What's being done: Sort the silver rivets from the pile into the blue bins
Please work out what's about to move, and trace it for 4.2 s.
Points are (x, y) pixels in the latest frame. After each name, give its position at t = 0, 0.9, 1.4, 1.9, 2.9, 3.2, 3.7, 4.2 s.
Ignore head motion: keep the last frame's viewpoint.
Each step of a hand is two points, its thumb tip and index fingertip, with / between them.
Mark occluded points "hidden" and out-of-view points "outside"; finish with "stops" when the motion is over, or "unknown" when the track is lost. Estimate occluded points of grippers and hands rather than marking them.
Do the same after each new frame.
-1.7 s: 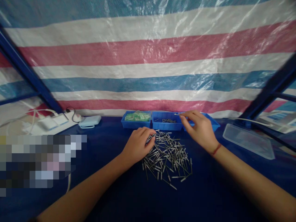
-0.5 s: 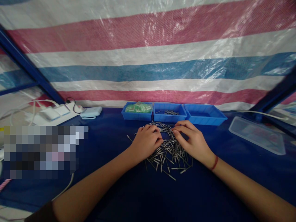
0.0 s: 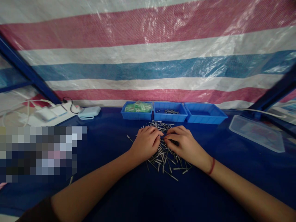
silver rivet: hidden (161, 138) (163, 139) (165, 137) (166, 142) (167, 139) (170, 139) (178, 103)
left hand: (159, 137)/(163, 136) (158, 140)/(162, 136) (158, 139)/(163, 136) (165, 140)/(166, 132) (168, 143)/(168, 141) (166, 141)/(168, 139) (166, 140)/(169, 140) (161, 136)/(161, 124)
right hand: (166, 140)/(164, 141) (168, 138)/(165, 139) (166, 140)/(165, 142) (168, 138)/(166, 140) (166, 144)/(164, 149) (169, 142)/(167, 143) (172, 145)/(170, 140) (177, 107)/(176, 104)

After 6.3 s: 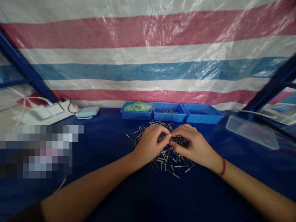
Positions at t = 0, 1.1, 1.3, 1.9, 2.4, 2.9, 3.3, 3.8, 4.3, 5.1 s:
silver rivet: (171, 138) (171, 134) (171, 135) (174, 124) hidden hidden hidden hidden hidden hidden
silver rivet: hidden hidden hidden hidden hidden hidden hidden (165, 137) (166, 132) (168, 130)
left hand: (169, 136)/(170, 135) (171, 137)/(172, 136) (171, 137)/(172, 137) (167, 134)/(167, 127) (164, 137)/(167, 139) (167, 144)/(168, 144) (165, 141)/(165, 143) (162, 139)/(164, 136) (166, 133)/(166, 132) (165, 132)/(167, 130)
right hand: (172, 142)/(171, 139) (175, 137)/(172, 136) (175, 137)/(172, 136) (177, 127)/(173, 128) (172, 128)/(171, 120) (172, 132)/(169, 125) (171, 137)/(168, 139) (169, 137)/(166, 138) (167, 134)/(165, 134) (170, 133)/(167, 131)

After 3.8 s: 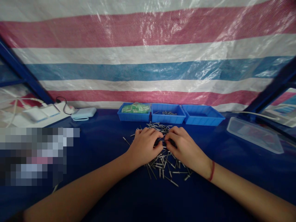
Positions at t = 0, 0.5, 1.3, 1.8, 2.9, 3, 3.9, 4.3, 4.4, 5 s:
silver rivet: (163, 141) (164, 136) (166, 134) (167, 138) hidden hidden hidden hidden hidden hidden
left hand: (160, 142)/(162, 139) (164, 137)/(164, 135) (163, 136)/(165, 134) (163, 136)/(166, 137) (157, 130)/(157, 131) (159, 133)/(158, 132) (157, 135)/(157, 137) (166, 141)/(168, 141) (166, 142)/(168, 141) (168, 145)/(169, 144)
right hand: (168, 140)/(165, 141) (166, 137)/(164, 138) (168, 137)/(166, 135) (169, 141)/(169, 141) (181, 128)/(178, 124) (181, 130)/(178, 125) (179, 132)/(175, 131) (170, 142)/(168, 140) (170, 143)/(169, 142) (172, 145)/(168, 141)

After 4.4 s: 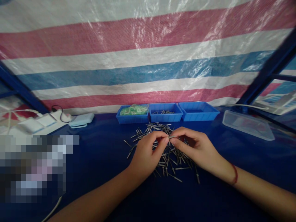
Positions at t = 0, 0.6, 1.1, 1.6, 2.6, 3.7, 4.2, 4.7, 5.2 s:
silver rivet: hidden hidden hidden hidden hidden (172, 135) (172, 134) (169, 125) hidden
left hand: (166, 140)/(169, 139) (169, 143)/(169, 142) (166, 140)/(165, 131) (144, 126)/(149, 122) (161, 128)/(159, 131) (170, 136)/(172, 135) (169, 135)/(172, 133) (163, 128)/(165, 124) (149, 127)/(153, 124)
right hand: (171, 141)/(169, 140) (172, 143)/(168, 139) (172, 136)/(168, 136) (169, 119)/(167, 117) (176, 132)/(173, 134) (174, 138)/(170, 141) (175, 136)/(173, 136) (175, 128)/(173, 128) (172, 119)/(170, 113)

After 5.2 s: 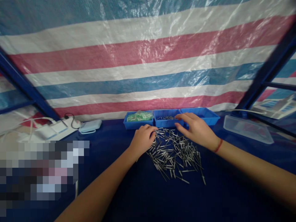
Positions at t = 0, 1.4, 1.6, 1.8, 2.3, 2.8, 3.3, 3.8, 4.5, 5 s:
left hand: (155, 133)/(158, 130) (169, 141)/(168, 140) (168, 140)/(169, 142) (168, 140)/(168, 144) (166, 139)/(166, 140) (163, 137)/(163, 141) (177, 140)/(179, 140) (179, 142)/(180, 143) (179, 141)/(179, 139) (176, 139)/(177, 133)
right hand: (176, 124)/(174, 119) (181, 138)/(178, 138) (181, 138)/(178, 139) (182, 138)/(178, 139) (181, 138)/(178, 139) (182, 139)/(178, 140) (181, 141)/(179, 141) (182, 142)/(179, 138) (182, 140)/(180, 140) (179, 113)/(178, 114)

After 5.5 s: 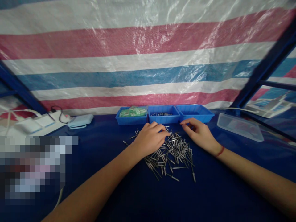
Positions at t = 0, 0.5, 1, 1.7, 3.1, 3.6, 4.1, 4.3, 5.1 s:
left hand: (165, 136)/(170, 135) (162, 136)/(162, 137) (157, 135)/(158, 138) (173, 140)/(174, 137) (172, 141)/(173, 140) (172, 139)/(173, 133) (150, 130)/(156, 129) (155, 133)/(158, 134) (162, 132)/(163, 134)
right hand: (183, 125)/(179, 125) (181, 128)/(178, 127) (180, 130)/(177, 130) (178, 141)/(175, 142) (178, 140)/(174, 139) (177, 141)/(172, 141) (174, 112)/(173, 109) (176, 122)/(175, 117) (172, 131)/(170, 127)

